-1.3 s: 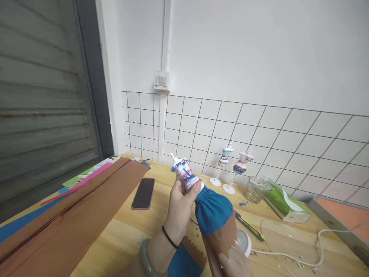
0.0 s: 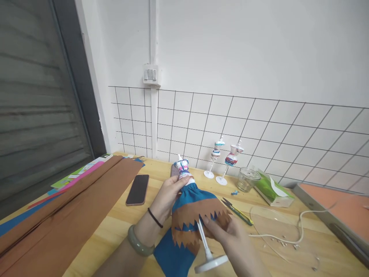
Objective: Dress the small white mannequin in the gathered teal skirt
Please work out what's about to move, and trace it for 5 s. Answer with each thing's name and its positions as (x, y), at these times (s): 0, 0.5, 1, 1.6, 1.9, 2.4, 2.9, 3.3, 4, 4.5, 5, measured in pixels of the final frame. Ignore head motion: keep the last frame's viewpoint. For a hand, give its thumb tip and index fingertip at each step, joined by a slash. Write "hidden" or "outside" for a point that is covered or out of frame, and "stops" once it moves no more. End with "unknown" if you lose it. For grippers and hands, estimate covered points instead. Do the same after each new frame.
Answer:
small white mannequin in gathered teal skirt: (192, 202) (191, 202) (190, 201) (194, 202) (195, 201) (188, 197) (185, 196) (187, 203) (213, 240) (227, 245) (251, 220)
left hand: (192, 176)/(194, 180) (191, 177)/(193, 181) (191, 176)/(192, 180) (194, 179)/(195, 181) (195, 179)/(196, 182) (189, 174)/(190, 177) (187, 174)/(188, 175) (190, 180)/(191, 175) (228, 229)/(215, 201) (245, 249)/(227, 201) (224, 217)/(228, 198)
right hand: (204, 214)/(197, 211) (201, 215)/(197, 223) (197, 217)/(198, 223) (189, 224)/(187, 214) unknown

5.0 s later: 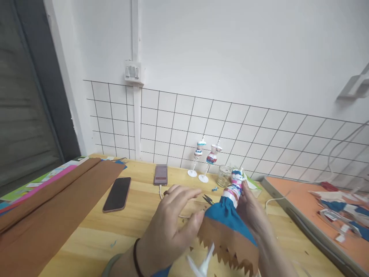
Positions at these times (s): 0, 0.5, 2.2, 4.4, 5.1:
small white mannequin in gathered teal skirt: (226, 213) (219, 207) (222, 190) (245, 204) (246, 166)
left hand: (200, 213)/(205, 194) (183, 213)/(202, 198) (206, 219)/(210, 220) (216, 203)/(227, 190) (225, 171)/(225, 164)
right hand: (240, 179)/(229, 179) (242, 182)/(238, 185) (232, 184)/(224, 183) (211, 189)/(205, 191) (231, 169)/(225, 168)

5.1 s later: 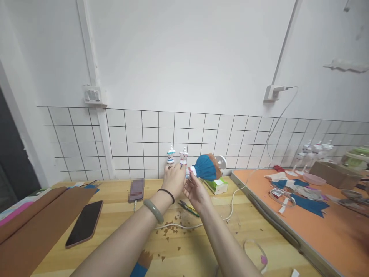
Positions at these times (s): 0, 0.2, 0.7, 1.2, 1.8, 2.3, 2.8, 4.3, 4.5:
small white mannequin in gathered teal skirt: (203, 168) (205, 164) (232, 153) (243, 152) (180, 196) (138, 216) (150, 214) stops
left hand: (186, 176)/(187, 169) (187, 176)/(188, 160) (160, 190)/(159, 178) (147, 209)/(148, 200) (157, 180)/(161, 180) (146, 174)/(148, 174) (149, 174)/(146, 169) (147, 175)/(142, 170) unknown
right hand: (192, 173)/(187, 173) (193, 166)/(189, 165) (218, 149)/(216, 149) (228, 148)/(224, 146) (167, 197)/(161, 200) (175, 256)/(172, 244) (166, 238)/(172, 227) (159, 235)/(172, 221) (158, 237)/(170, 223)

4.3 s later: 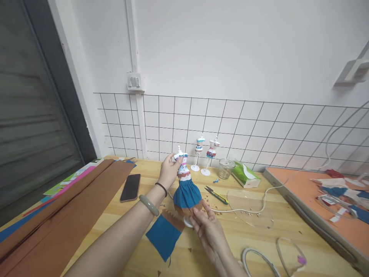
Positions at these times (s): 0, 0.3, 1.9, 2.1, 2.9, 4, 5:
small white mannequin in gathered teal skirt: (186, 192) (186, 192) (185, 208) (185, 211) (183, 216) (191, 186) (191, 198)
right hand: (194, 208)/(202, 200) (194, 209)/(201, 202) (203, 236)/(195, 232) (196, 235)/(187, 234) (199, 229)/(194, 235) (189, 173)/(195, 174) (192, 169)/(191, 174)

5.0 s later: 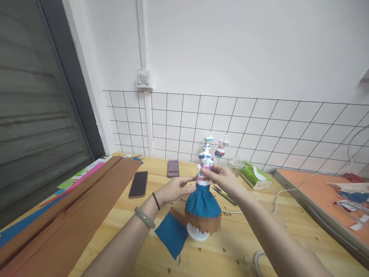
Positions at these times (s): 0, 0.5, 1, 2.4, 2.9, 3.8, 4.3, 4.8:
small white mannequin in gathered teal skirt: (202, 197) (202, 177) (195, 175) (196, 174) (179, 176) (187, 256) (170, 238) (164, 223)
teal fabric scrap with brown zigzag trim: (172, 232) (175, 232) (179, 228) (159, 170) stops
left hand: (196, 188)/(201, 180) (173, 218)/(169, 216) (172, 219)/(169, 218) (201, 168)/(197, 157) (181, 164)/(178, 157) (197, 233)/(195, 220) (178, 213)/(178, 203) (168, 201)/(171, 202)
right hand: (204, 168)/(202, 172) (204, 162)/(207, 166) (193, 166)/(198, 167) (237, 211)/(229, 208) unknown

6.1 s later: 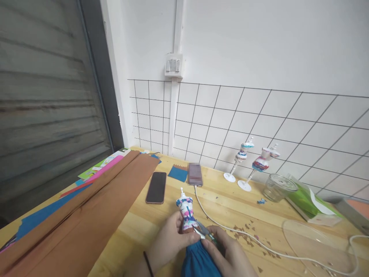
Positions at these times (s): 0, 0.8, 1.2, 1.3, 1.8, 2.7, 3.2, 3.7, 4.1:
small white mannequin in gathered teal skirt: (194, 245) (194, 247) (194, 249) (194, 248) (194, 250) (194, 252) (196, 249) (193, 239) (192, 238)
yellow and black thread snips: (208, 235) (208, 237) (207, 236) (207, 236) (205, 236) (201, 235) (219, 229) (231, 208) (237, 215)
left hand: (201, 236)/(196, 223) (203, 242)/(200, 227) (205, 243)/(202, 227) (205, 244)/(202, 227) (204, 242)/(199, 228) (206, 248)/(202, 240) (203, 238)/(198, 232) (197, 227)/(195, 217) (197, 227)/(193, 215)
right hand: (202, 238)/(199, 238) (203, 241)/(199, 242) (203, 242)/(201, 243) (203, 242)/(201, 244) (201, 239)/(199, 237) (208, 245)/(198, 236) (216, 232)/(212, 228) (229, 206)/(227, 203) (193, 213)/(189, 221)

